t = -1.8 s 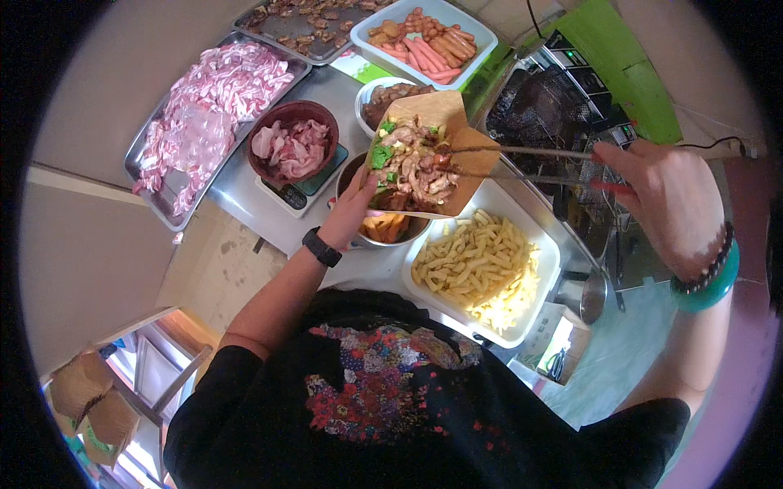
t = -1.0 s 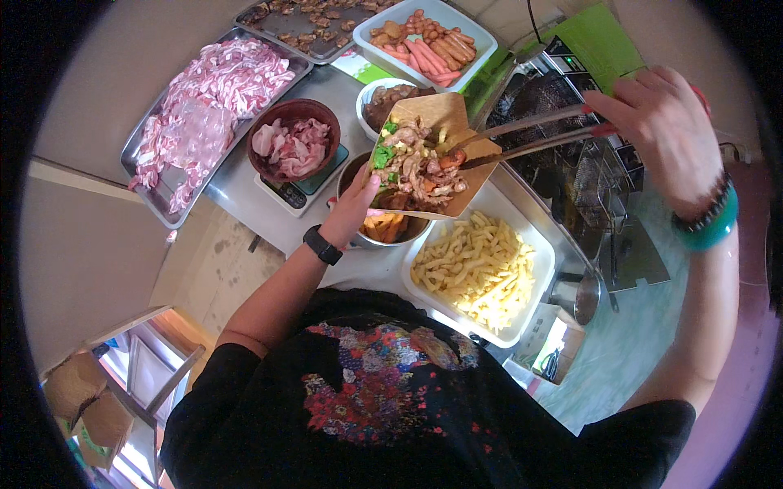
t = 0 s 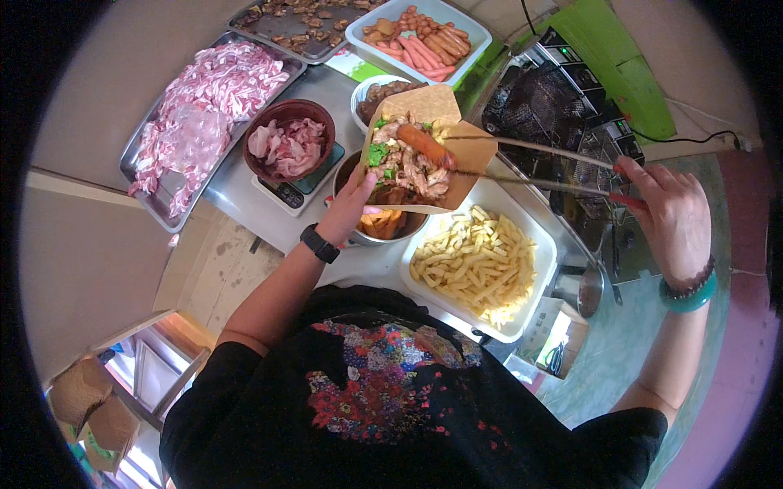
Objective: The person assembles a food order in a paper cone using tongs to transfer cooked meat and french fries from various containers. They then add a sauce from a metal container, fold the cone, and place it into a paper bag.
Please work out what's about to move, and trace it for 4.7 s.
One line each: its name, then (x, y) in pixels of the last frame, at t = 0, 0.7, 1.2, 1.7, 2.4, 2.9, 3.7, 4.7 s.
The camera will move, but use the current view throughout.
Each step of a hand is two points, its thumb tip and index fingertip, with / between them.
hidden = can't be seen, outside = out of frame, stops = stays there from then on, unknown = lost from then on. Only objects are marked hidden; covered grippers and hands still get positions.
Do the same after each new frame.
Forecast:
metal tongs with red handle: (544, 167) (513, 170) (539, 166) (496, 194) (505, 192) (605, 147) (601, 159) (556, 159)
fried sausage: (426, 145) (427, 159) (464, 116) (409, 164) (418, 143) (565, 76) hidden hidden
wire fryer basket with black handle: (536, 104) (536, 104) (536, 104) (536, 104) (536, 104) (536, 104) (554, 108) (527, 122)
right hand: (640, 201)/(632, 159) (600, 213)/(595, 186) (606, 245)/(602, 222) (564, 253)/(570, 220) (574, 260)/(578, 229) (624, 223)/(623, 211) (570, 180)/(561, 173) (532, 199)/(516, 200)

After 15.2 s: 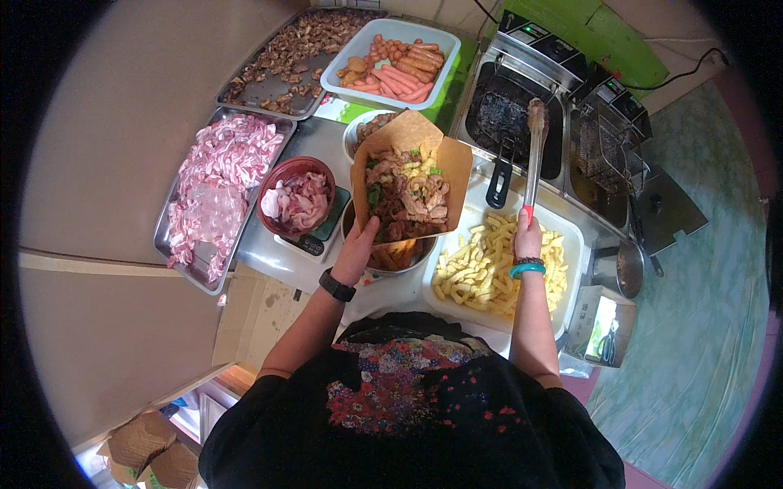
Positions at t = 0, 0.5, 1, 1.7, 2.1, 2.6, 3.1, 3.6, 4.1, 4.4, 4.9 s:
metal tongs with red handle: (535, 160) (535, 161) (536, 161) (533, 163) (555, 150) (478, 165) (467, 160) (514, 156) (513, 175) (509, 198) (532, 166)
clump of cooked meat slices: hidden hidden hidden hidden hidden (395, 163) (390, 164) (432, 119) (434, 141) (425, 186) hidden
right hand: (523, 211)/(520, 222) (523, 212)/(519, 223) (523, 211)/(520, 223) (524, 211)/(521, 222) (553, 219)/(554, 216) (565, 190)/(566, 164) (555, 170)/(551, 143) (580, 213)/(575, 199) (575, 236)/(571, 226) (576, 249)/(578, 227) (579, 239)/(579, 226)

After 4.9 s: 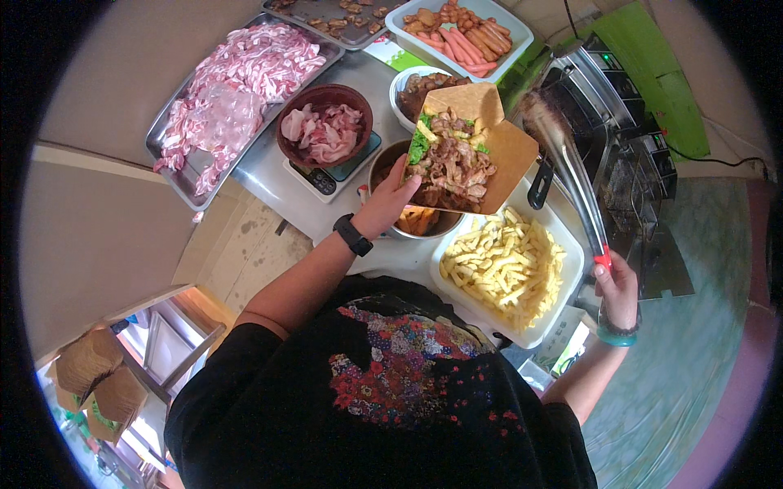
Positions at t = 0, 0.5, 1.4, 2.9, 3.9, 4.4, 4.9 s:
metal tongs with red handle: (577, 182) (615, 166) (685, 214) (589, 171) stops
left hand: (419, 177)/(416, 155) (419, 176)/(418, 157) (417, 178)/(416, 155) (411, 179)/(409, 164) (405, 178)/(406, 168) (404, 178)/(407, 168) (412, 177)/(410, 163)
right hand: (598, 265)/(598, 252) (602, 238)/(591, 231) (658, 256)/(646, 251) (570, 200)/(560, 216) stops

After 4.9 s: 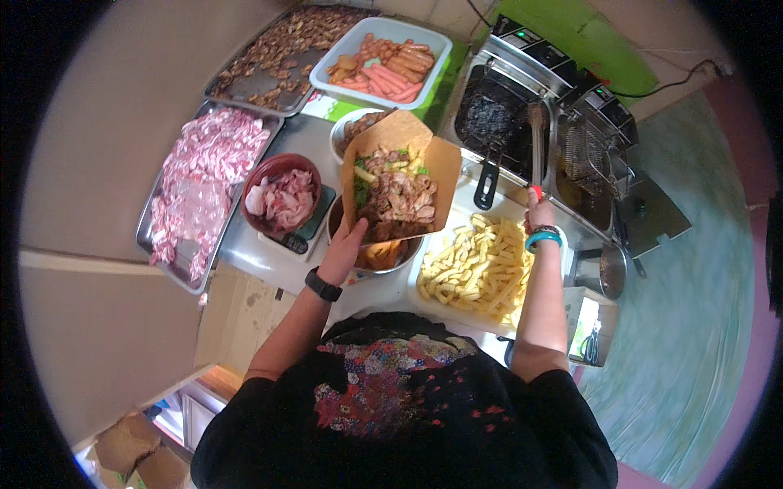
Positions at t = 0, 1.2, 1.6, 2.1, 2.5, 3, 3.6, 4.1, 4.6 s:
metal tongs with red handle: (538, 152) (479, 207) (527, 158) (564, 152) (539, 158) (542, 163) (546, 163) (536, 156) (529, 151)
small slice of cooked meat: hidden (407, 185) (425, 127) (515, 104) (510, 119) (506, 135) stops
left hand: (365, 219)/(363, 205) (372, 220)/(366, 197) (365, 218)/(348, 190) (307, 235)/(314, 223) (342, 271)/(338, 254) (346, 275)/(340, 255) (349, 274)/(339, 247) (345, 272)/(335, 247) (343, 268)/(333, 245)
right hand: (531, 187)/(529, 207) (551, 247)/(550, 214) (598, 244)/(601, 207) (585, 206)/(591, 195) (538, 196)/(537, 208) (533, 198)/(535, 215) (533, 196)/(539, 210) (527, 192)/(535, 204) (525, 189)/(530, 199)

